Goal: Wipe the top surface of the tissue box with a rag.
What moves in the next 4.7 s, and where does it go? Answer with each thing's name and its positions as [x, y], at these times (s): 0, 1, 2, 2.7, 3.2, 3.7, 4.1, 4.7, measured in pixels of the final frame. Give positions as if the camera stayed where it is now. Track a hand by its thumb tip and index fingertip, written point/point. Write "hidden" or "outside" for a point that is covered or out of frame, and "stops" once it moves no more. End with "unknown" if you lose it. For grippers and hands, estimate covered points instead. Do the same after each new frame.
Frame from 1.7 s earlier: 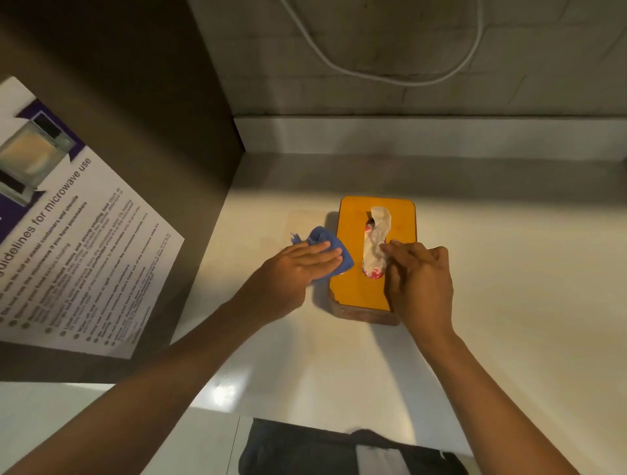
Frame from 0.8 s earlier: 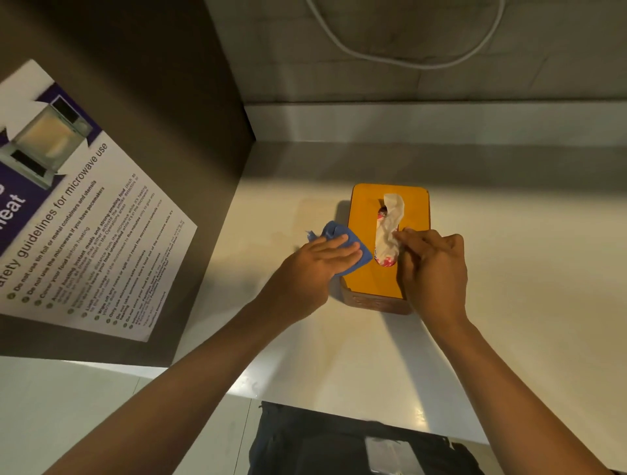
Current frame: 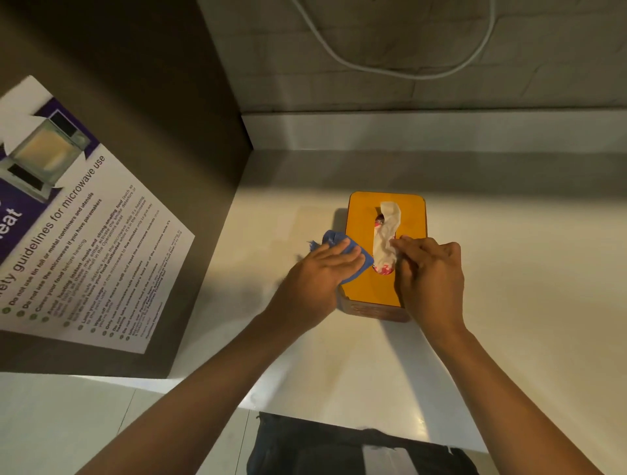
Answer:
blue rag: [346, 253] [345, 266] [348, 282] [317, 299] [375, 269] [493, 291] [487, 299] [379, 290]
left hand: [334, 289]/[348, 268] [341, 293]/[359, 270] [348, 310]/[363, 298] [292, 301]/[309, 247] [375, 285]/[335, 232] [402, 357]/[361, 270] [342, 315]/[351, 284] [310, 318]/[338, 286]
right hand: [401, 258]/[401, 242] [416, 250]/[402, 239] [418, 251]/[403, 239] [412, 261]/[400, 219] [372, 329]/[352, 286] [505, 298]/[498, 258] [484, 319]/[479, 306] [385, 316]/[386, 274]

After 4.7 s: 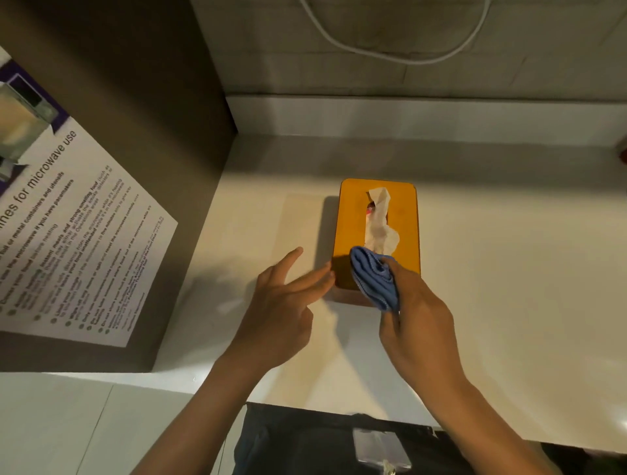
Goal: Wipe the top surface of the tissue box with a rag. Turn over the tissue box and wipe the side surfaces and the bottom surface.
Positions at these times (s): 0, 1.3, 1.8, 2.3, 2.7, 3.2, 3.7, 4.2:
red-brown tissue box with yellow lid: [377, 238] [380, 238] [367, 250] [340, 257] [353, 261] [363, 251] [354, 253] [355, 260]
blue rag: [373, 278] [498, 300] [496, 305] [457, 284] [461, 286] [479, 278] [431, 220] [435, 253]
left hand: [301, 307]/[330, 275] [394, 292]/[399, 248] [329, 281]/[336, 248] [301, 303]/[299, 270] [313, 303]/[315, 269] [324, 267]/[329, 237] [322, 282]/[320, 239] [323, 230]/[342, 224]
right hand: [379, 303]/[381, 261] [513, 311]/[498, 275] [515, 315]/[499, 281] [470, 292]/[459, 261] [475, 294]/[463, 263] [490, 287]/[480, 255] [440, 228]/[437, 193] [443, 265]/[439, 233]

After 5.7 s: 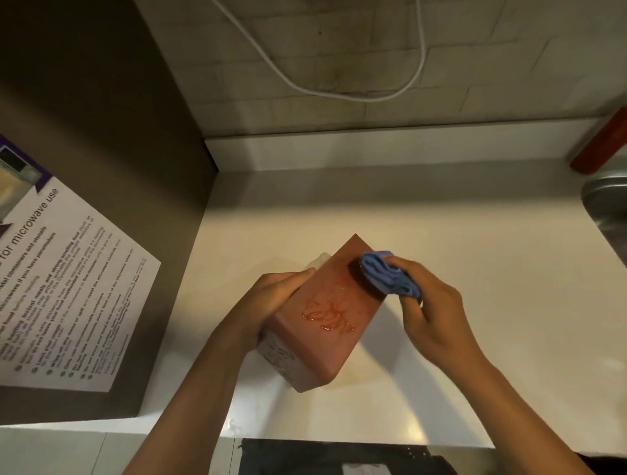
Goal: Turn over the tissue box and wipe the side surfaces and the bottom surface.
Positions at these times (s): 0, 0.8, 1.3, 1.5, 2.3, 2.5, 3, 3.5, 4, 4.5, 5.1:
blue rag: [388, 274] [359, 268] [362, 269] [369, 256] [373, 266] [355, 261] [347, 273] [339, 289] [357, 284] [359, 281] [344, 272]
left hand: [317, 268]/[323, 288] [311, 269]/[318, 286] [307, 272]/[313, 294] [314, 268]/[319, 291] [316, 264]/[317, 288] [316, 264]/[311, 287] [313, 269]/[314, 288] [317, 266]/[322, 284] [315, 262]/[323, 279] [315, 260]/[322, 282] [323, 256]/[325, 277]
right hand: [402, 291]/[385, 259] [377, 293]/[360, 260] [384, 293]/[366, 259] [390, 272]/[373, 242] [396, 291]/[377, 258] [370, 288]/[354, 256] [368, 300]/[348, 267] [352, 316]/[341, 283] [382, 314]/[354, 276] [388, 309]/[356, 273] [370, 297]/[339, 261]

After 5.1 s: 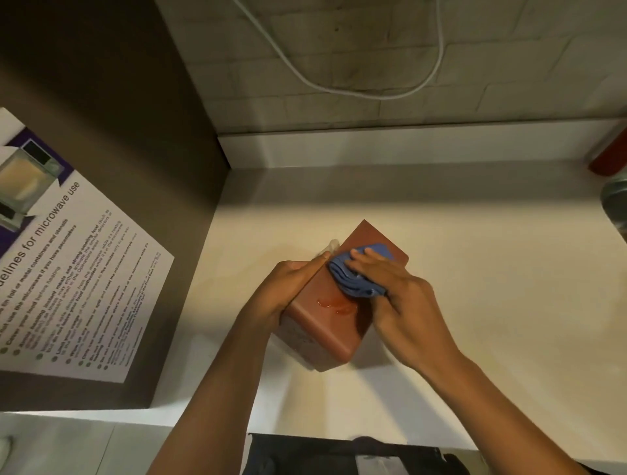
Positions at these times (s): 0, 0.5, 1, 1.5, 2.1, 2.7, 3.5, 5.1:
red-brown tissue box with yellow lid: [331, 304] [331, 303] [335, 293] [341, 292] [342, 294] [338, 303] [336, 295] [334, 305]
blue rag: [358, 270] [350, 271] [338, 285] [339, 310] [352, 329] [391, 266] [445, 277] [360, 258]
left hand: [337, 255]/[338, 276] [335, 249]/[337, 273] [341, 257]/[334, 267] [331, 258]/[329, 286] [335, 265]/[332, 285] [332, 258]/[335, 281] [323, 259]/[327, 275] [327, 271]/[333, 279]
right hand: [384, 297]/[353, 260] [373, 296]/[344, 262] [361, 313]/[330, 279] [356, 335]/[324, 309] [389, 355]/[343, 325] [419, 285]/[386, 250] [457, 276]/[431, 256] [380, 279]/[359, 243]

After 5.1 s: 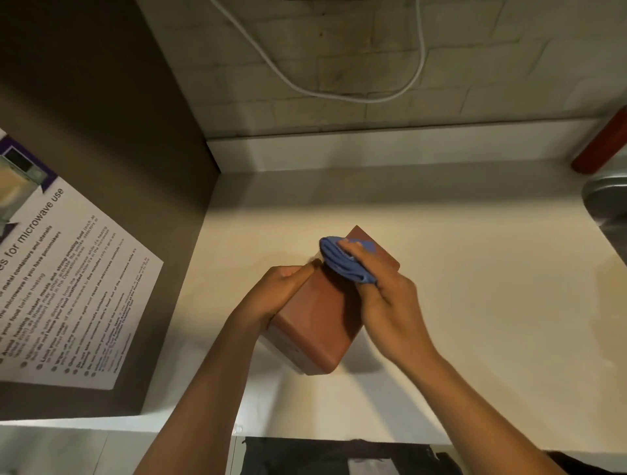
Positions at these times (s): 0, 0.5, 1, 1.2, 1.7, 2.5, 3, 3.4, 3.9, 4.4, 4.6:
red-brown tissue box with yellow lid: [323, 307] [326, 303] [337, 292] [322, 307] [319, 305] [322, 301] [325, 302] stops
blue rag: [346, 259] [399, 241] [322, 313] [344, 302] [370, 289] [378, 287] [377, 266] [370, 255] [361, 242] [351, 266] [358, 250]
left hand: [316, 273]/[322, 280] [318, 262]/[324, 285] [312, 280]/[317, 288] [316, 275]/[318, 292] [320, 263]/[320, 286] [317, 264]/[319, 274] [319, 258]/[323, 284] [316, 269]/[321, 278] [319, 258]/[323, 283] stops
right hand: [366, 279]/[344, 244] [404, 258]/[401, 218] [333, 319]/[314, 288] [363, 309]/[348, 276] [392, 302]/[375, 260] [384, 311]/[387, 278] [390, 286]/[392, 264] unknown

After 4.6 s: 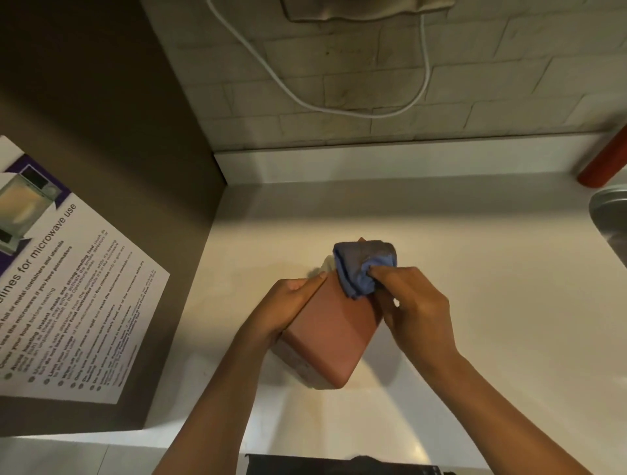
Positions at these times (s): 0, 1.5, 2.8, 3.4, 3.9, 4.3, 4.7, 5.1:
red-brown tissue box with yellow lid: [331, 320] [325, 294] [344, 265] [350, 276] [351, 286] [350, 277] stops
blue rag: [363, 265] [420, 283] [426, 277] [425, 271] [390, 248] [391, 237] [395, 241] [392, 248]
left hand: [325, 274]/[328, 299] [316, 275]/[324, 284] [293, 244]/[322, 267] [289, 264]/[313, 274] [278, 268]/[314, 273] [276, 245]/[326, 256] [282, 237]/[333, 254] [281, 233]/[329, 257]
right hand: [383, 290]/[375, 272] [438, 293]/[432, 274] [431, 284]/[434, 278] [426, 282]/[431, 267] [414, 271]/[405, 247] [406, 264]/[398, 242] [416, 270]/[402, 245] [417, 277]/[404, 251]

